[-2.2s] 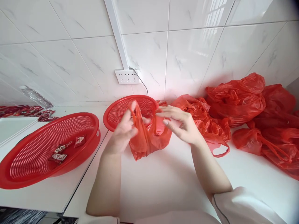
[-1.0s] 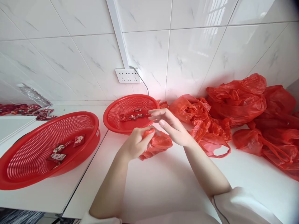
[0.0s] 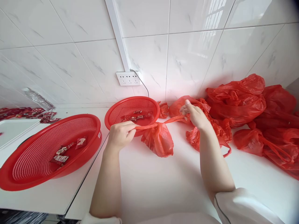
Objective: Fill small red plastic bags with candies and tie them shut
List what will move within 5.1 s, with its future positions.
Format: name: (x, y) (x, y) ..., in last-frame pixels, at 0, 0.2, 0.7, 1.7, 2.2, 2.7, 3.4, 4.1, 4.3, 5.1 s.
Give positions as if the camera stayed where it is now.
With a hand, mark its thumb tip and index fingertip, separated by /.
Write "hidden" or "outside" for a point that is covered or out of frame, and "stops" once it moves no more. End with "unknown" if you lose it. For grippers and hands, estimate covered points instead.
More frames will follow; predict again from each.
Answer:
red plastic bag: (159, 139) (172, 134) (171, 137) (272, 113) outside outside hidden hidden hidden hidden
red plastic bag: (196, 139) (196, 139) (196, 139) (196, 139) (196, 139) (192, 145) (175, 144) (177, 143) (177, 137) (163, 141)
left hand: (130, 129)/(136, 134) (130, 131)/(132, 138) (151, 133)/(153, 130) (152, 133)/(153, 131) (152, 133)/(153, 132) (162, 138)/(167, 137) (158, 133)/(151, 147) (165, 155)/(169, 150) (161, 145)/(162, 141) (156, 143)/(156, 142)
right hand: (187, 100)/(184, 115) (198, 99)/(199, 114) (164, 145)/(166, 127) (294, 103)/(294, 97) (287, 116)/(279, 119) (197, 132)/(202, 136) (192, 130)/(192, 126) (184, 136)/(182, 140) (186, 129)/(187, 132) (175, 127)/(172, 124)

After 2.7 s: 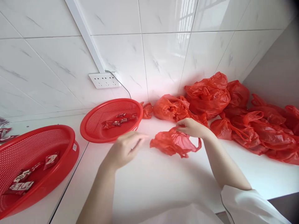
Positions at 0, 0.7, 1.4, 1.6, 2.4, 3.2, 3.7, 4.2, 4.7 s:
red plastic bag: (174, 142) (156, 144) (160, 143) (160, 137) (146, 144) (151, 145) (149, 147) (146, 150) (146, 148)
left hand: (143, 142)/(149, 139) (140, 136)/(135, 152) (151, 157)/(155, 151) (146, 147)/(147, 143) (141, 147)/(142, 146) (141, 148)/(142, 145) (136, 148)/(139, 140) unknown
right hand: (178, 130)/(183, 132) (174, 128)/(173, 125) (167, 135)/(165, 139) (169, 128)/(169, 131) (156, 128)/(154, 125) (160, 146)/(156, 144) (160, 153)/(149, 138) (153, 128)/(147, 122) (156, 130)/(152, 127)

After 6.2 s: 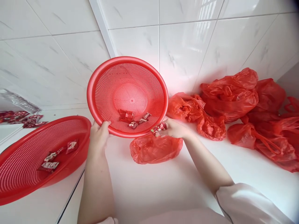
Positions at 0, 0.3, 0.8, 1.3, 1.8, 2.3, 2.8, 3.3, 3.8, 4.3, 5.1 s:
red plastic basket: (128, 97) (129, 97) (146, 97) (148, 100) (133, 97) (134, 97) (149, 100) (138, 98) (163, 104) (161, 103) (135, 100)
red and white wrapped candy: (158, 129) (152, 136) (148, 148) stops
dark red wrapped candy: (145, 118) (145, 118) (145, 118) (158, 127) (165, 131) (165, 151) stops
dark red wrapped candy: (134, 124) (134, 124) (134, 124) (134, 124) (134, 124) (134, 124) (156, 136) (156, 145) stops
red and gold candy packet: (126, 115) (126, 115) (126, 115) (126, 115) (126, 115) (126, 115) (126, 115) (126, 115) (148, 122) (153, 129) (151, 125)
left hand: (111, 122)/(109, 118) (112, 122)/(111, 118) (120, 122)/(120, 119) (122, 123)/(123, 118) (112, 121)/(111, 119) (114, 121)/(113, 118) (122, 122)/(122, 119) (118, 121)/(116, 117) (134, 124)/(135, 120) (133, 123)/(133, 121) (117, 120)/(115, 117)
right hand: (154, 137)/(155, 134) (150, 134)/(153, 136) (154, 128)/(154, 123) (158, 128)/(155, 128) (164, 135)/(159, 134) (161, 131)/(159, 131) (155, 145)/(148, 135) (158, 130)/(157, 130) (148, 136)/(147, 115) (154, 127)/(151, 117) (150, 126)/(150, 127)

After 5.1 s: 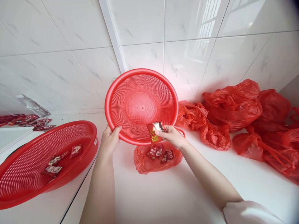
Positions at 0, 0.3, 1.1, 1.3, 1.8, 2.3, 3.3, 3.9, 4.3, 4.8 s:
red plastic bag: (157, 157) (157, 157) (157, 157) (157, 157) (157, 157) (157, 157) (157, 157) (164, 154) (165, 152) (154, 152)
red plastic basket: (142, 106) (135, 104) (150, 98) (156, 92) (135, 103) (25, 178) (26, 168) (38, 161) stops
red plastic basket: (48, 162) (48, 162) (42, 162) (63, 151) (103, 130) (126, 121) (121, 124) stops
red and gold candy packet: (156, 131) (159, 135) (161, 169) (161, 169) (161, 169) (161, 169) (161, 169) (161, 169) hidden hidden
left hand: (123, 125)/(121, 122) (117, 125)/(115, 121) (101, 131)/(86, 130) unknown
right hand: (155, 133)/(154, 133) (156, 140)/(156, 138) (174, 120)/(178, 115) (177, 118)/(181, 115) (170, 130)/(174, 122) (92, 169)/(98, 155) (64, 185)/(67, 157) (175, 141)/(171, 126) (188, 129)/(181, 122) (179, 131)/(174, 132)

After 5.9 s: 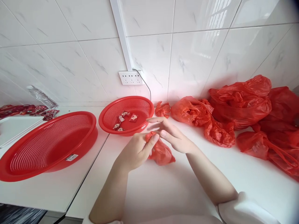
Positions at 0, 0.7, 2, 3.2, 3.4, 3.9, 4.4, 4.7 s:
red plastic bag: (161, 151) (159, 141) (225, 151) outside stops
red plastic bag: (163, 110) (163, 110) (163, 110) (163, 110) (158, 117) (157, 126) (158, 127) (156, 139)
left hand: (156, 133)/(160, 143) (137, 124)/(147, 119) (145, 132)/(146, 125) (146, 135)/(148, 130) (146, 135)/(147, 130) (156, 129)/(153, 120) (140, 117)/(144, 119) (146, 122)/(147, 127)
right hand: (161, 133)/(151, 125) (184, 107)/(176, 122) (233, 139)/(221, 133) (161, 122)/(159, 114) (161, 122)/(162, 115) (172, 127)/(167, 120) (193, 125)/(188, 122) (162, 141)/(161, 131)

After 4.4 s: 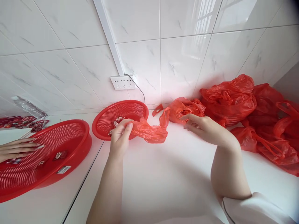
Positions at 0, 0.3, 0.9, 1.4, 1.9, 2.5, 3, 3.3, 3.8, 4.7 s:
red plastic bag: (152, 131) (151, 142) (139, 138) (147, 137) (151, 160) (151, 143) (156, 144) (156, 146) (150, 149) (144, 154)
red plastic basket: (120, 118) (120, 118) (120, 118) (120, 118) (120, 118) (120, 118) (120, 118) (120, 118) (120, 118) (130, 104)
left hand: (132, 123)/(137, 124) (139, 127)/(141, 132) (111, 131)/(110, 143) (133, 137)/(133, 137) (150, 145)/(152, 153) (151, 148)/(151, 151) (141, 148)/(144, 144) (143, 152)/(144, 142) (109, 134)/(106, 140) (116, 130)/(117, 126)
right hand: (186, 126)/(181, 123) (157, 144)/(155, 135) (160, 138)/(162, 144) (165, 145)/(163, 139) (165, 140)/(165, 147) (170, 135)/(173, 140) (164, 139)/(165, 134) (169, 145)/(170, 142) (167, 150)/(167, 148) (161, 145)/(159, 146)

